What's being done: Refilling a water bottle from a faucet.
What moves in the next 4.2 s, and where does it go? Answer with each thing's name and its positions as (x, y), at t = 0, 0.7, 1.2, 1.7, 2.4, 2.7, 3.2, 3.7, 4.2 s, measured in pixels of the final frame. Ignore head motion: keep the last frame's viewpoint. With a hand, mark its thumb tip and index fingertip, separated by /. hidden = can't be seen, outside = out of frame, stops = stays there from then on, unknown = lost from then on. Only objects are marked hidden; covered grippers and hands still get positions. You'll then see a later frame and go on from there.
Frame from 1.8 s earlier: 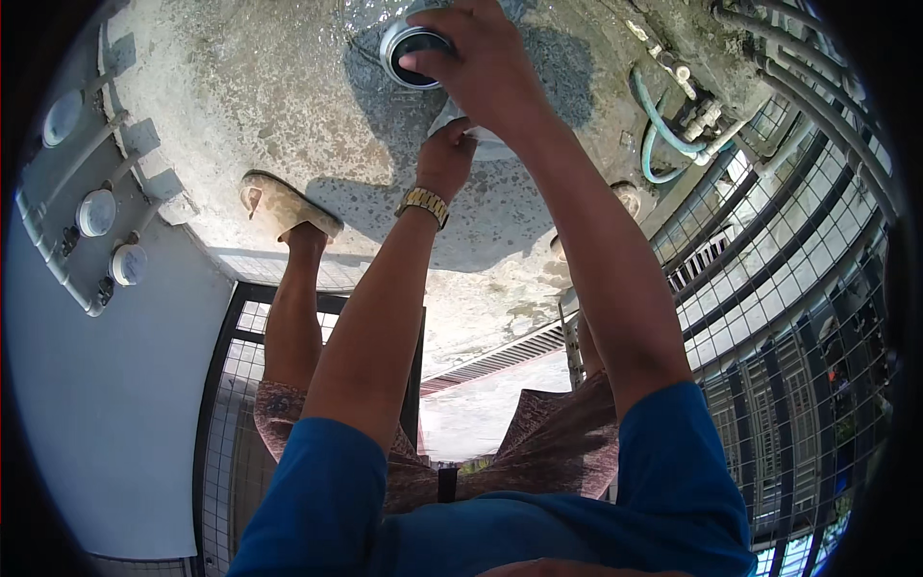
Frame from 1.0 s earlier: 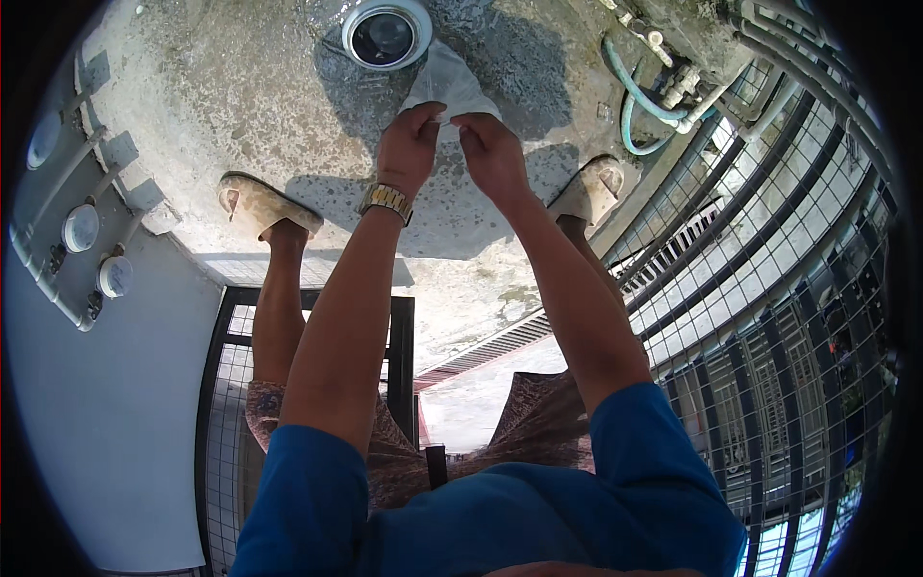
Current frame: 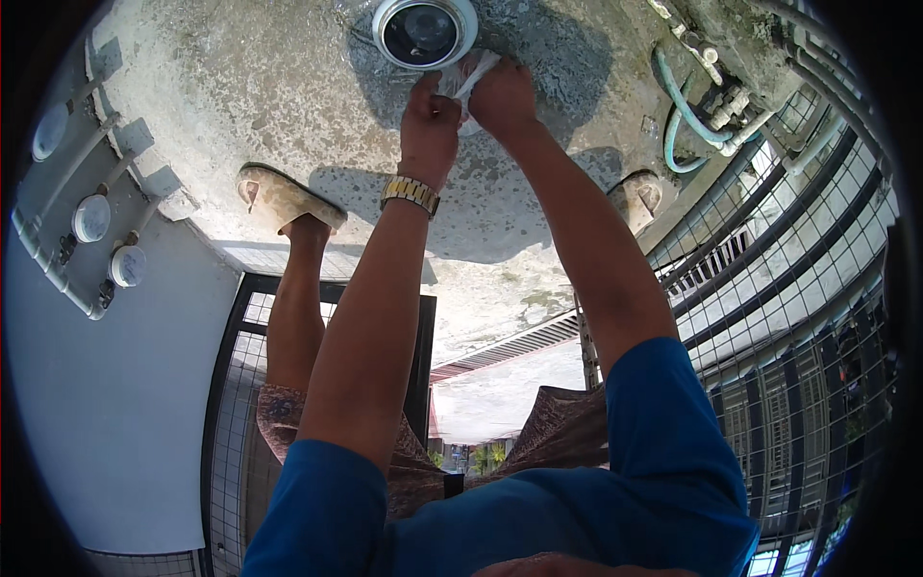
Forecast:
pale blue metal water bottle: (424, 30) (424, 30) (424, 30) (424, 22) (438, 24) (443, 25) (435, 26) (422, 19) (421, 28)
clear plastic bag: (464, 87) (443, 119) stops
left hand: (456, 104)/(447, 80) (414, 81)/(365, 59) (405, 30)/outside (415, 60)/(402, 11) (476, 52)/outside (481, 55)/outside (421, 49)/(395, 1) (433, 33)/(401, 11) (401, 30)/(352, 37)
right hand: (474, 93)/(478, 76) (472, 81)/(483, 11) (480, 85)/(498, 24) (437, 68)/(440, 26) (310, 19)/outside unknown

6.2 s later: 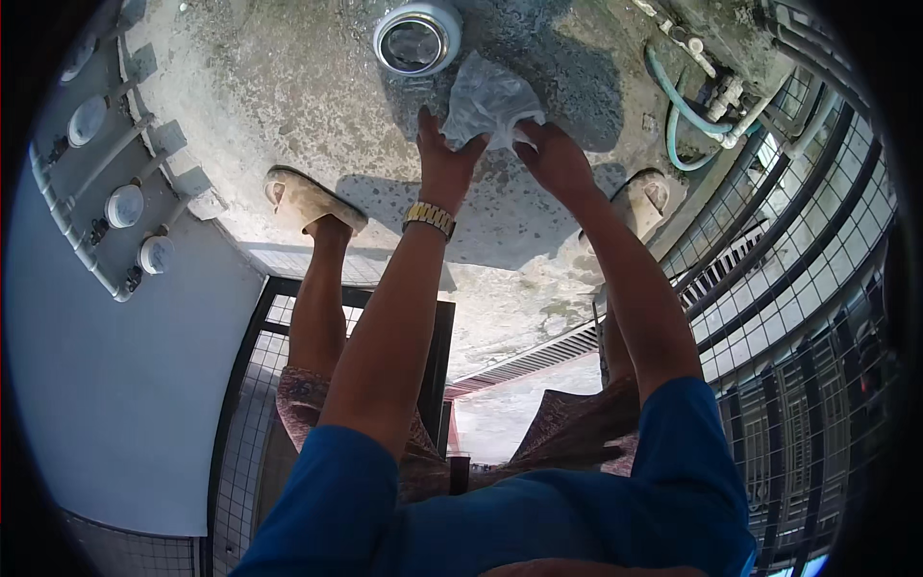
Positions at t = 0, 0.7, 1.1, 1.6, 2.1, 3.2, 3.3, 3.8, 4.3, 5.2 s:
pale blue metal water bottle: (417, 38) (434, 14) (444, 49) (458, 44) (427, 340) (294, 519) (295, 527) (410, 70) outside outside
small ice shard: hidden (541, 44) outside hidden hidden hidden hidden hidden hidden hidden
left hand: (485, 135)/(425, 103) (460, 35)/outside (450, 81)/outside (393, 10)/(411, 6) (213, 490)/(320, 229) (190, 496)/(211, 430) (171, 490)/(198, 420) (205, 75)/outside outside outside
right hand: (522, 147)/(516, 125) (519, 45)/(529, 31) (493, 3)/outside outside/(468, 1) (509, 285)/(462, 254) outside outside unknown

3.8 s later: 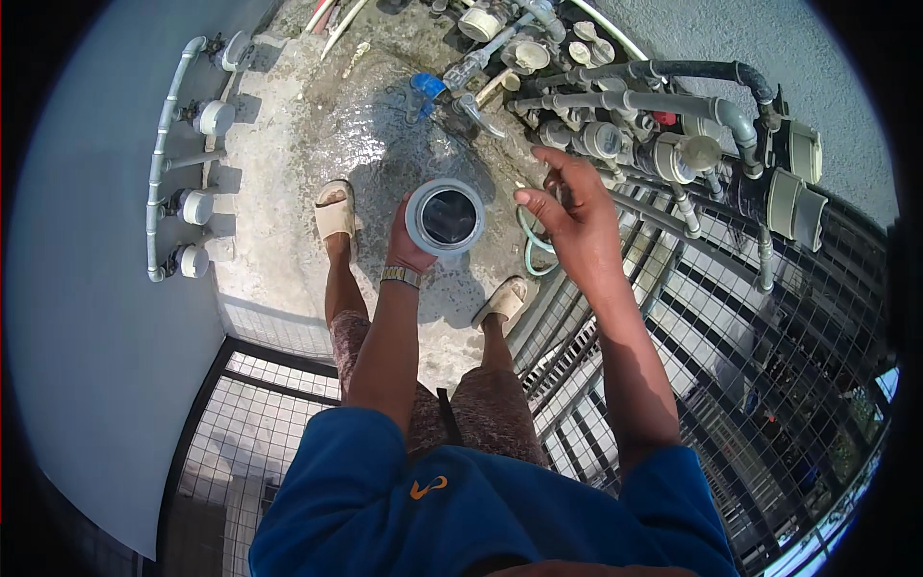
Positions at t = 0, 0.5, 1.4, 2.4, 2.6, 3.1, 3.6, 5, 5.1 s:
pale blue metal water bottle: (444, 218) (454, 157) (453, 167) (461, 171) (457, 168) (449, 176) (459, 191) (451, 166) (451, 165)
left hand: (407, 193)/(436, 181) (413, 145)/(438, 139) (415, 143)/(439, 137) (422, 142)/(445, 138) (418, 139)/(440, 133) (413, 141)/(432, 136) (423, 152)/(443, 147) (414, 138)/(435, 131) (413, 137)/(434, 130)
right hand: (511, 201)/(528, 156) (510, 117)/(510, 102) (525, 160)/(537, 133) (569, 175)/(573, 165) (529, 227)/(540, 208) (495, 175)/(495, 143) (498, 162)/(505, 142) (512, 114)/(510, 81) (507, 112)/(500, 81)

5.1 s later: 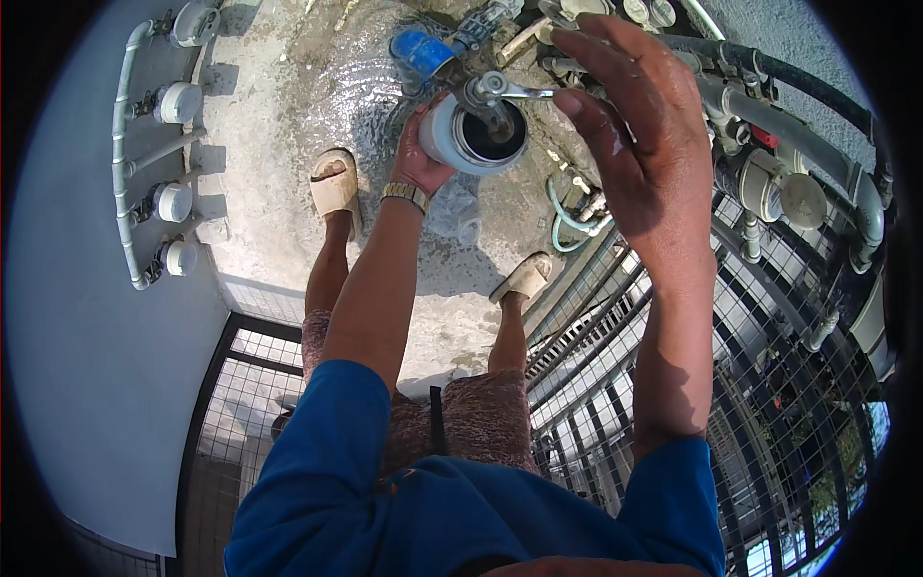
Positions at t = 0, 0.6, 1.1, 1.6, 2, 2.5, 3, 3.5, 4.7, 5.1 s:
pale blue metal water bottle: (470, 134) (475, 136) (479, 132) (457, 134) (442, 156) (467, 198) (526, 211) (579, 241) (644, 357) (640, 359)
grey bottle lid: hidden hidden hidden hidden hidden (888, 327) (610, 313) (665, 314) (707, 431) (703, 439)
metal faucet lever handle: (525, 91) (500, 67) (507, 72) (514, 97) (520, 121) stops
left hand: (420, 104)/(448, 94) (424, 101)/(454, 92) (426, 99)/(456, 90) (428, 102)/(457, 94) (416, 136)/(445, 130) (439, 172)/(468, 168) (491, 170)/(517, 158) (520, 177)/(534, 156) (601, 263)/(613, 237) (603, 269)/(622, 254)
right hand: (562, 105)/(552, 49) (558, 79)/(512, 56) (558, 91)/(524, 63) (493, 110)/(466, 34) unknown

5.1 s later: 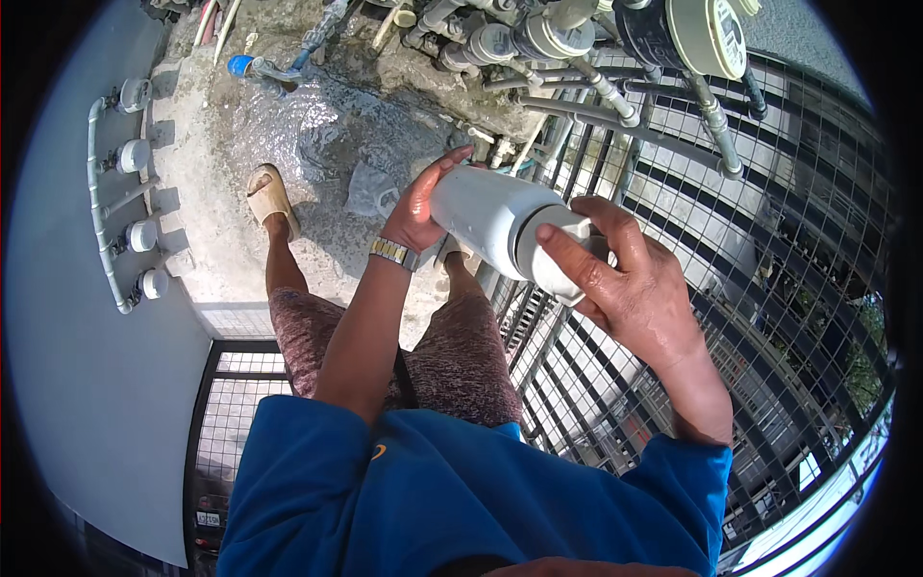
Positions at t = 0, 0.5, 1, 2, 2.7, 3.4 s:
pale blue metal water bottle: (490, 218) (513, 224) (487, 235) (496, 237) (494, 221) (468, 254)
grey bottle lid: (560, 252) (571, 251) (542, 266) (546, 296) (566, 249) (508, 280)
left hand: (446, 164)/(470, 151) (459, 169)/(481, 157) (448, 175)/(472, 169) (484, 184)/(509, 182) (436, 180)/(448, 158) (435, 211)/(428, 210)
right hand: (558, 292)/(552, 224) (551, 304)/(568, 196) (558, 306)/(529, 263) (539, 311)/(525, 292) (547, 295)/(560, 210) (499, 292)/(510, 257)

